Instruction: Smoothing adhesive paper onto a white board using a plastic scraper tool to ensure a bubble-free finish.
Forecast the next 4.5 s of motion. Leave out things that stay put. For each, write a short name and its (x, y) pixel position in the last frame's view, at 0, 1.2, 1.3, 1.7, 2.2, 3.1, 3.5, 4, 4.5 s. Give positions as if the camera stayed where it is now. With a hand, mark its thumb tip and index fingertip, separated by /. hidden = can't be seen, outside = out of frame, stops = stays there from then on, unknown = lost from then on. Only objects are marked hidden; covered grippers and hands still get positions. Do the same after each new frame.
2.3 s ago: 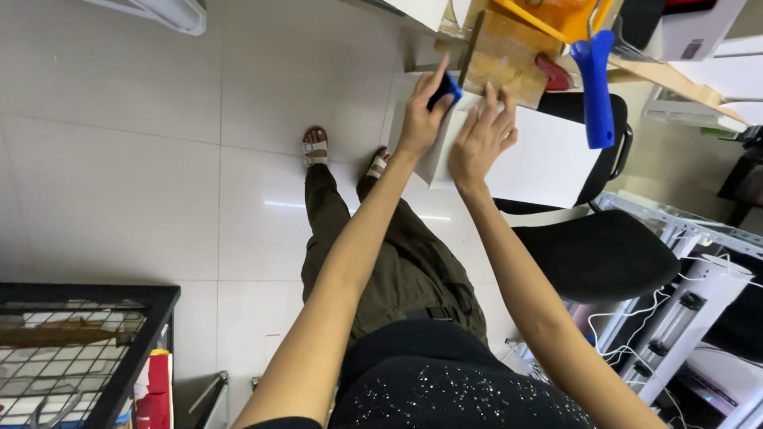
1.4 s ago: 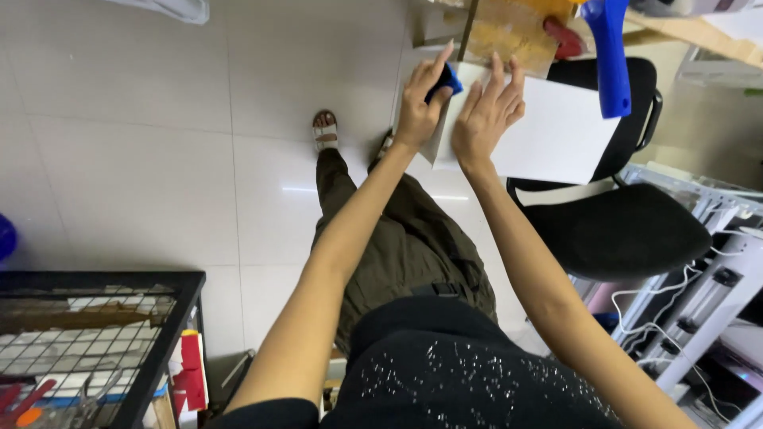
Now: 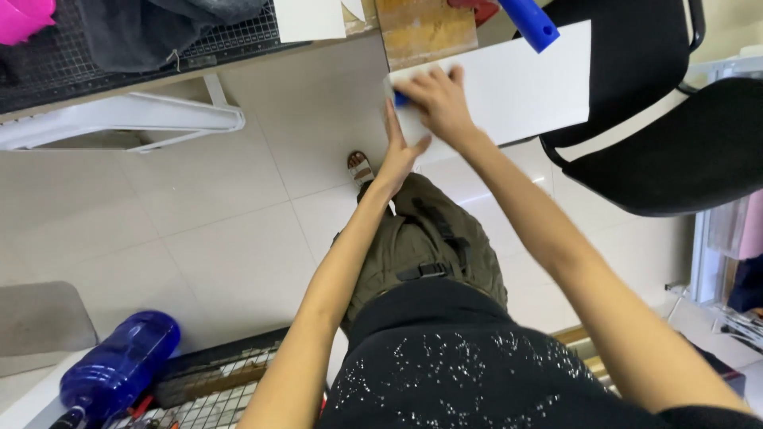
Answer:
blue plastic scraper: (403, 97) (425, 82) (531, 74) (546, 102) (552, 121) (463, 75) (421, 72) (446, 102) (509, 112)
white paper-covered board box: (491, 95) (499, 90) (486, 96) (494, 96) (491, 91) (443, 112) (443, 109) stops
left hand: (430, 141)/(386, 101) (384, 58)/(418, 71) (395, 54)/(430, 69) (420, 86)/(430, 86) (422, 99)/(416, 70) (389, 107)/(375, 89) (385, 104)/(372, 87) (394, 102)/(386, 90) (397, 104)/(385, 85)
right hand: (412, 102)/(395, 89) (474, 95)/(478, 76) (514, 89)/(515, 68) (524, 122)/(532, 104) (536, 120)/(566, 123) (457, 88)/(466, 70) (439, 87)/(443, 73) (451, 125)/(458, 93) (496, 130)/(513, 106)

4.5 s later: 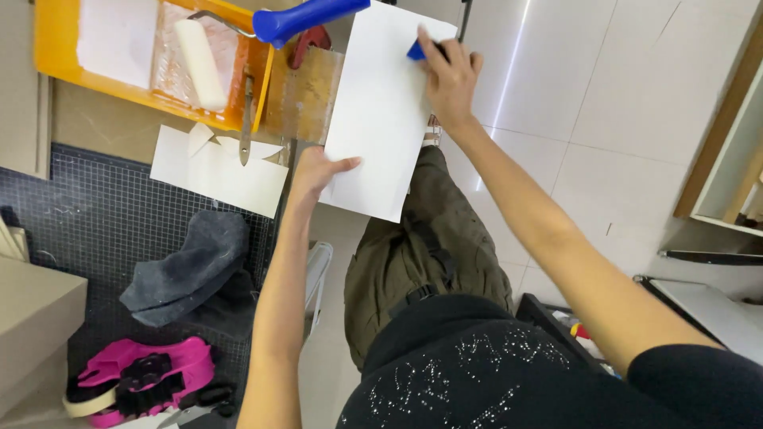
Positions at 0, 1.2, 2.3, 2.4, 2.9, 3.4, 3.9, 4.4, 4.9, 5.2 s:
blue plastic scraper: (421, 50) (356, 51) (356, 64) (347, 152) (410, 85) (401, 148) (384, 71) (342, 70) (331, 152) (349, 87)
white paper-covered board box: (384, 113) (375, 155) (377, 155) (378, 148) (375, 154) (376, 151) (377, 152) (379, 155) (372, 153) (386, 114)
left hand: (361, 161)/(341, 161) (358, 205)/(342, 205) (360, 205)/(344, 205) (360, 205)/(344, 204) (357, 204)/(343, 202) (354, 202)/(345, 198) (353, 200)/(346, 199) (356, 203)/(343, 208) (351, 202)/(341, 198) (372, 163)/(354, 172)
right hand: (432, 68)/(417, 46) (360, 72)/(350, 54) (358, 81)/(351, 63) (361, 138)/(351, 129) (412, 104)/(401, 89) (422, 149)/(395, 139) (380, 55)/(365, 62) (348, 55)/(327, 74) (341, 133)/(319, 152) (354, 78)/(331, 97)

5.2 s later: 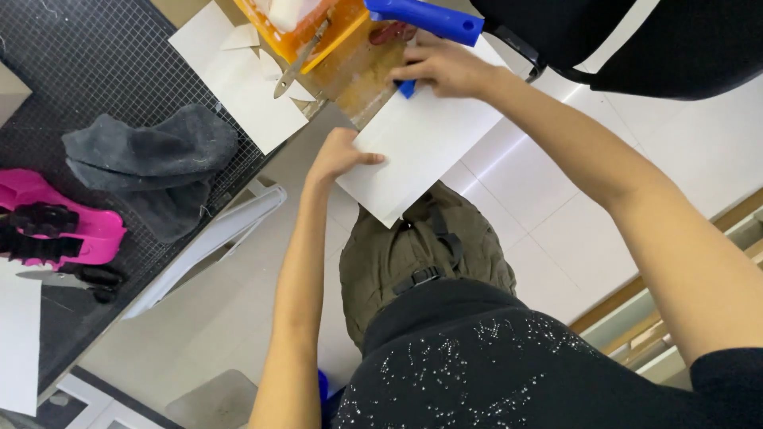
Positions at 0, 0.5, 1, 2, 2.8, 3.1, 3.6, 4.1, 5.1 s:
blue plastic scraper: (407, 86) (438, 51) (366, 139) (438, 130) (482, 124) (462, 116) (400, 104) (373, 139) (458, 150)
white paper-covered board box: (422, 129) (422, 133) (429, 121) (430, 128) (430, 124) (401, 146) (397, 157) stops
left hand: (384, 161)/(364, 158) (383, 163)/(366, 153) (382, 156)/(364, 148) (386, 156)/(374, 147) (392, 163)/(371, 148) (361, 182)/(339, 164) (350, 185)/(341, 171) (350, 186)/(342, 169) (360, 190)/(340, 171)
right hand: (416, 81)/(387, 83) (428, 75)/(418, 49) (379, 139)/(368, 127) (462, 149)/(448, 116) (469, 127)/(496, 117) (447, 136)/(457, 121) (416, 111)/(405, 91) (391, 142)/(377, 126) (449, 144)/(471, 135)

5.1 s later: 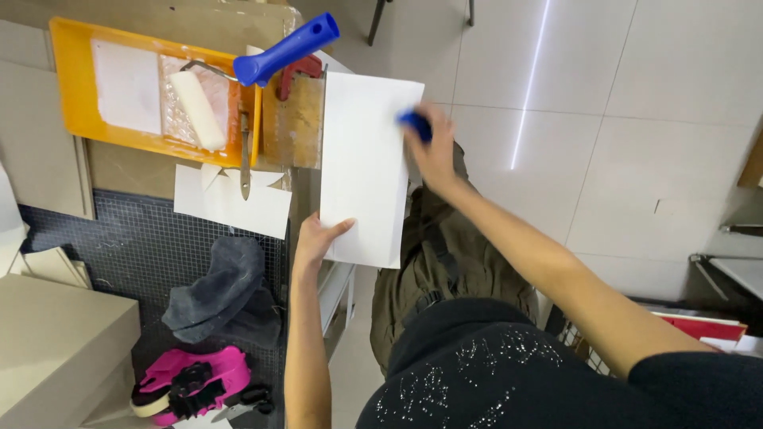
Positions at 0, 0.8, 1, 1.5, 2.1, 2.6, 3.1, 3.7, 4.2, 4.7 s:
blue plastic scraper: (416, 124) (400, 87) (399, 72) (382, 74) (360, 64) (414, 23) (414, 40) (387, 71) (404, 79) (398, 77)
white paper-covered board box: (370, 169) (367, 158) (366, 155) (368, 154) (370, 150) (374, 146) (373, 138) (376, 146) (378, 153) (382, 152)
left hand: (361, 220)/(341, 215) (370, 108)/(347, 60) (369, 110)/(352, 70) (369, 112)/(348, 74) (369, 111)/(343, 73) (375, 110)/(353, 43) (383, 101)/(361, 27) (385, 98)/(348, 27) stops
right hand: (405, 126)/(416, 103) (404, 80)/(384, 97) (398, 74)/(382, 86) (386, 75)/(368, 77) (365, 73)/(348, 71) (404, 38)/(391, 14) (411, 57)/(397, 38) (392, 68)/(376, 81) (404, 72)/(388, 86) (401, 71)/(384, 85)

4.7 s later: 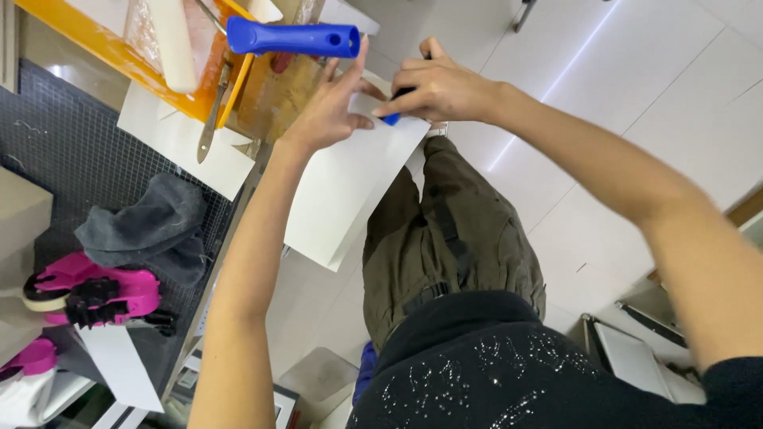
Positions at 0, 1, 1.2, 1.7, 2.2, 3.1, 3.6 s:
blue plastic scraper: (395, 111) (424, 94) (377, 67) (350, 64) (350, 81) (320, 89) (290, 159)
white paper-covered board box: (349, 175) (350, 162) (351, 165) (341, 162) (338, 166) (321, 177) (329, 183)
left hand: (378, 119)/(366, 36) (379, 117)/(363, 29) (376, 124)/(372, 64) (354, 111)/(322, 11) (354, 114)/(340, 37) (318, 174)/(255, 148) (320, 184)/(302, 180)
right hand: (400, 103)/(377, 115) (416, 109)/(402, 82) (373, 85)/(364, 52) (342, 74)/(333, 62) (357, 91)/(337, 80) (331, 76)/(302, 88) (298, 141)/(274, 154)

